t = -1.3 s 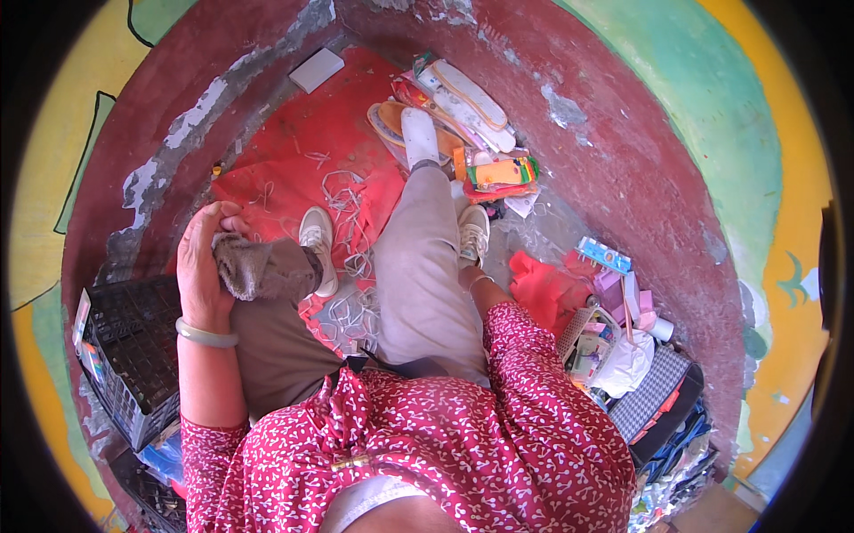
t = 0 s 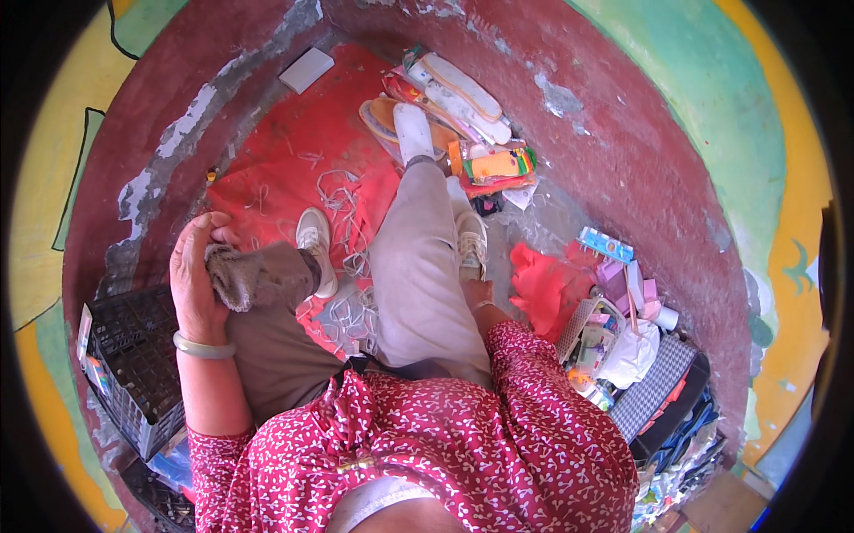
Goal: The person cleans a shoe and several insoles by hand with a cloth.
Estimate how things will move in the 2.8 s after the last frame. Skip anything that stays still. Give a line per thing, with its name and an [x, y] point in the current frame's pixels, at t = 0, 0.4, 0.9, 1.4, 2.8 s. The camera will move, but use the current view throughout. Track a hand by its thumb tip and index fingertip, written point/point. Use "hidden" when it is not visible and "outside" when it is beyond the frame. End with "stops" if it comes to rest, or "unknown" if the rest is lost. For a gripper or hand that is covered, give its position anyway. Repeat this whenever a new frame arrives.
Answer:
beige and white lace-up sneaker: [471, 245] [472, 249] [463, 246] [496, 191] [265, 178]
gray-brown cleaning cloth: [254, 276] [256, 276] [246, 284] [239, 261] hidden
left hand: [203, 219]/[223, 216] [205, 218]/[225, 216] [194, 225]/[214, 219] [203, 202]/[221, 199] [294, 220]/[272, 210]
right hand: [468, 296]/[465, 290] [468, 294]/[468, 292] [466, 271]/[464, 273] [513, 201]/[505, 202] [495, 303]/[494, 251]

